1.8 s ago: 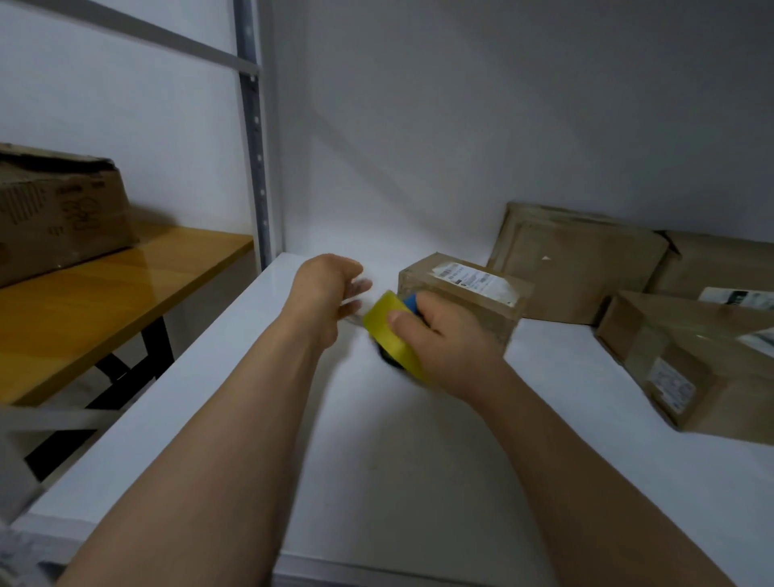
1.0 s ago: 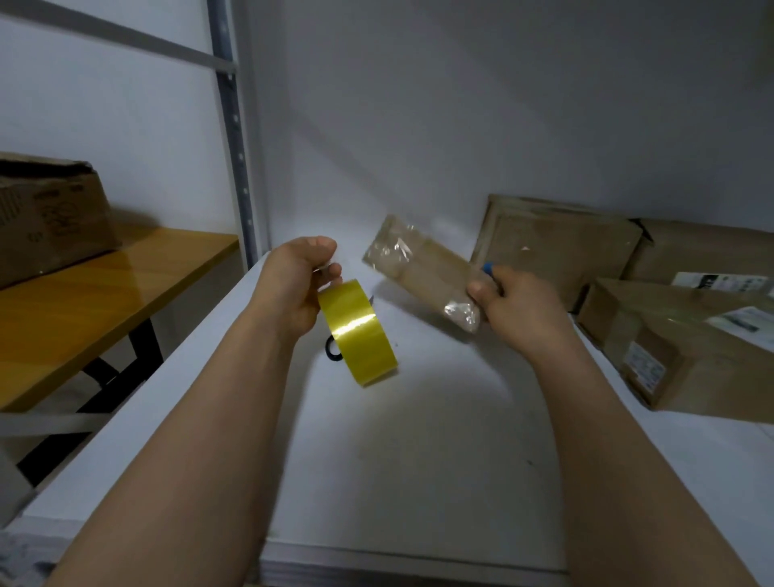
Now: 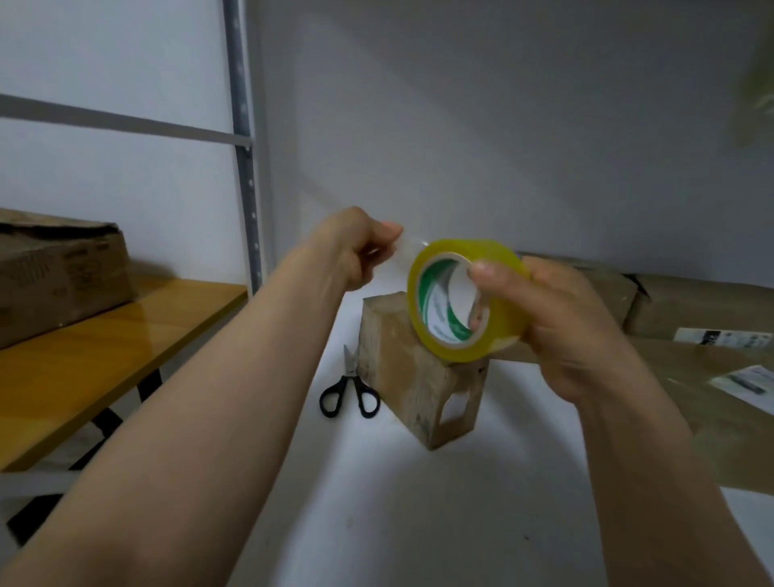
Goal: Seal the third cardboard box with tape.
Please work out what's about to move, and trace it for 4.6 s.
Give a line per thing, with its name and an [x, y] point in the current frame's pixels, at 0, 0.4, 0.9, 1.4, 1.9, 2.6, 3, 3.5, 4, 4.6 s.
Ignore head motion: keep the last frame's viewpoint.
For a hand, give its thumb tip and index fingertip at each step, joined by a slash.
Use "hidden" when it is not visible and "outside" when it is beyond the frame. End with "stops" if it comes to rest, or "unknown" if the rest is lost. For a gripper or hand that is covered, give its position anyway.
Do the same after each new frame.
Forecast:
yellow tape roll: [466, 300] [477, 309] [464, 301] [463, 303] [466, 303] [464, 311] [484, 321] [492, 325] [534, 400] [508, 420]
left hand: [397, 238]/[396, 231] [390, 255]/[378, 253] [383, 300]/[378, 298] [373, 314]/[376, 313] [392, 293]/[416, 297] [416, 328]/[424, 299] [417, 316]/[427, 302] [451, 345]/[450, 311] [446, 360]/[430, 304] [443, 396]/[474, 331]
right hand: [464, 265]/[462, 283] [479, 243]/[461, 264] [468, 283]/[458, 283] [470, 281]/[456, 280] [474, 281]/[459, 279] [485, 224]/[469, 287] [508, 227]/[491, 277] [507, 258]/[489, 291] [553, 329]/[525, 378] [517, 366]/[500, 372]

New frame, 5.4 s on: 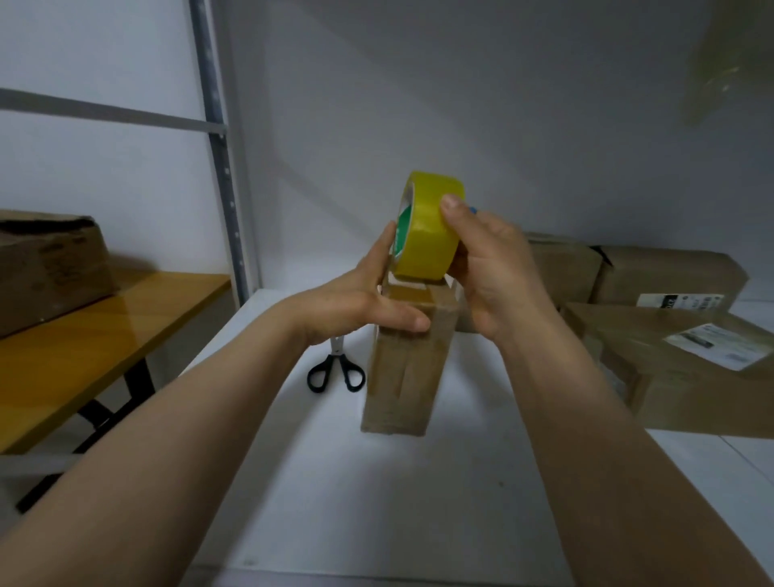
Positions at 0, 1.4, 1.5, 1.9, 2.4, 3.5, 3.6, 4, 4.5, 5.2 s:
yellow tape roll: [427, 226] [460, 288] [449, 251] [428, 255] [436, 272] [468, 286] [464, 280] [480, 282] [474, 280] [473, 347]
small cardboard box: [410, 351] [406, 351] [422, 346] [419, 351] [420, 353] [427, 354] [435, 346] [439, 342] [437, 345] [420, 342]
left hand: [427, 324]/[416, 223] [416, 263]/[430, 270] [416, 262]/[431, 268] [431, 344]/[427, 249] [433, 356]/[384, 249] [434, 354]/[452, 255] [456, 349]/[447, 246] [443, 334]/[445, 244] [452, 332]/[463, 287] [428, 370]/[444, 308]
right hand: [441, 199]/[425, 224] [482, 258]/[461, 266] [462, 232]/[452, 227] [430, 220]/[425, 235] [420, 206]/[434, 235] [472, 217]/[456, 241] [466, 215]/[451, 245] [477, 228]/[468, 250] [474, 218]/[463, 249] [483, 298]/[460, 313]

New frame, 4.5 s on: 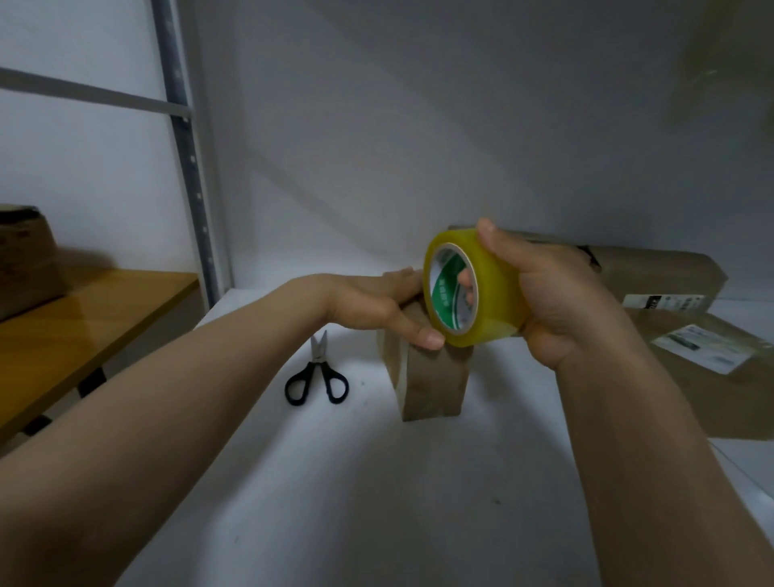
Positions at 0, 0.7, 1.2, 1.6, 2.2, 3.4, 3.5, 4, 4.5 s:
yellow tape roll: [473, 287] [471, 360] [480, 388] [478, 386] [490, 331] [486, 297] [481, 328] [443, 369] [436, 355]
small cardboard box: [427, 352] [410, 343] [414, 336] [419, 342] [416, 343] [412, 317] [413, 312] [412, 303] [414, 296]
left hand: [445, 341]/[454, 291] [421, 383]/[434, 312] [423, 358]/[451, 307] [423, 381]/[435, 316] [429, 342]/[427, 308] [431, 332]/[388, 226] [427, 328]/[386, 228] [415, 313]/[388, 215] [411, 298]/[433, 261]
right hand: [473, 219]/[461, 252] [484, 308]/[457, 322] [488, 350]/[462, 358] [484, 349]/[461, 360] [500, 307]/[491, 306] [511, 233]/[474, 244] [512, 276]/[470, 284] [461, 344]/[445, 348] [436, 302]/[456, 309]

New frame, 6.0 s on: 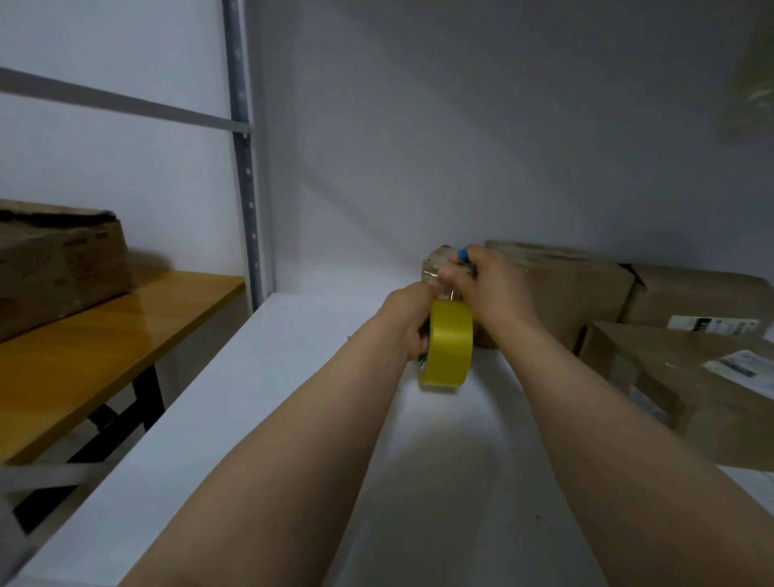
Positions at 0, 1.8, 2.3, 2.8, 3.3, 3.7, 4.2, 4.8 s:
yellow tape roll: [447, 344] hidden hidden [452, 367] [447, 365] stops
small cardboard box: [443, 283] [458, 291] stops
black-handled scissors: hidden hidden hidden [371, 239] [557, 317] [524, 319] [502, 310] [502, 307]

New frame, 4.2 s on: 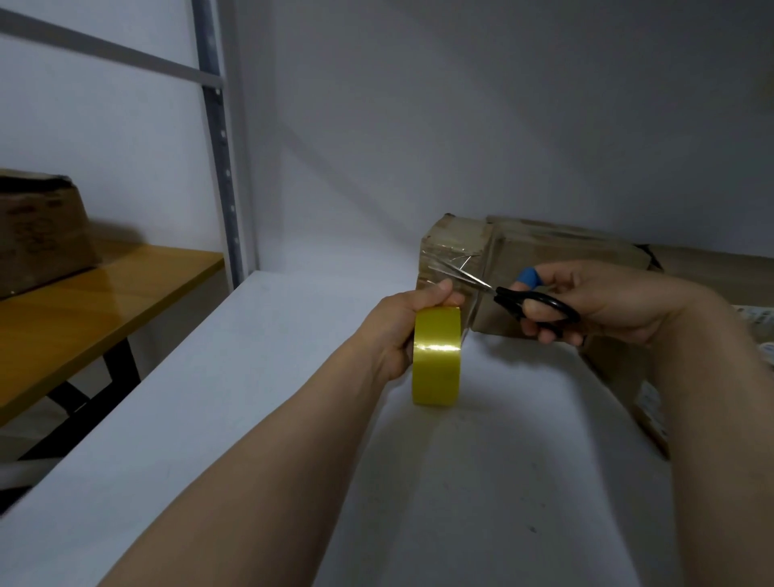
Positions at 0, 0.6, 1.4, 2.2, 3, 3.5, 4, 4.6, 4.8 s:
black-handled scissors: [503, 295] [503, 292] [501, 298] [505, 291] [522, 311] [540, 309] [552, 323] [505, 369] [505, 372]
right hand: [540, 321]/[511, 307] [531, 302]/[499, 314] [530, 303]/[494, 331] [507, 305]/[513, 324] [523, 326]/[523, 346] [536, 344]/[550, 337] [573, 361]/[548, 352] [499, 423]/[524, 382] [496, 427]/[516, 362]

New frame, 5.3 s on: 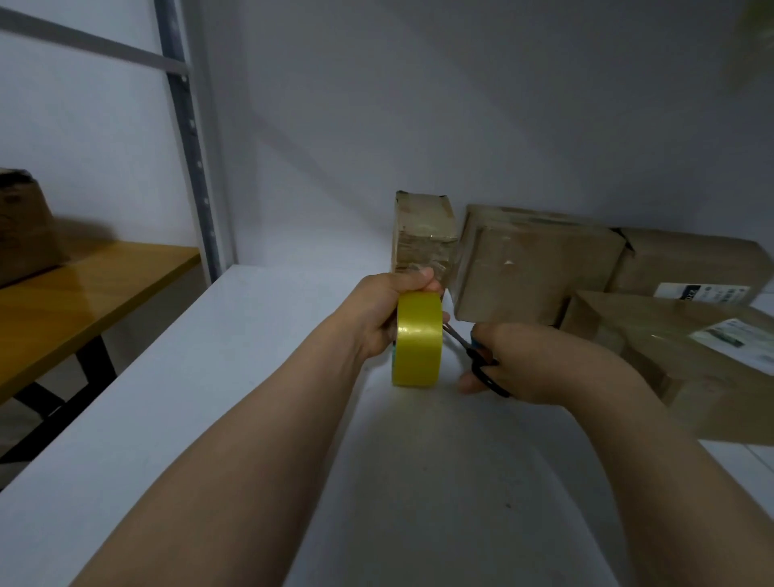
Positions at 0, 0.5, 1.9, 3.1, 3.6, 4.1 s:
yellow tape roll: [417, 338] [415, 338] [412, 346] [444, 332] [450, 284] [260, 325]
black-handled scissors: [475, 355] [457, 375] [467, 371] stops
left hand: [435, 278]/[436, 290] [435, 275]/[433, 289] [440, 283]/[438, 291] [468, 304]/[468, 261] [460, 298]/[416, 158] [338, 307]/[338, 203]
right hand: [454, 383]/[482, 360] [438, 412]/[464, 379] [428, 239]/[423, 212] [475, 256]/[471, 261] [472, 256]/[476, 262] [441, 218]/[456, 199]

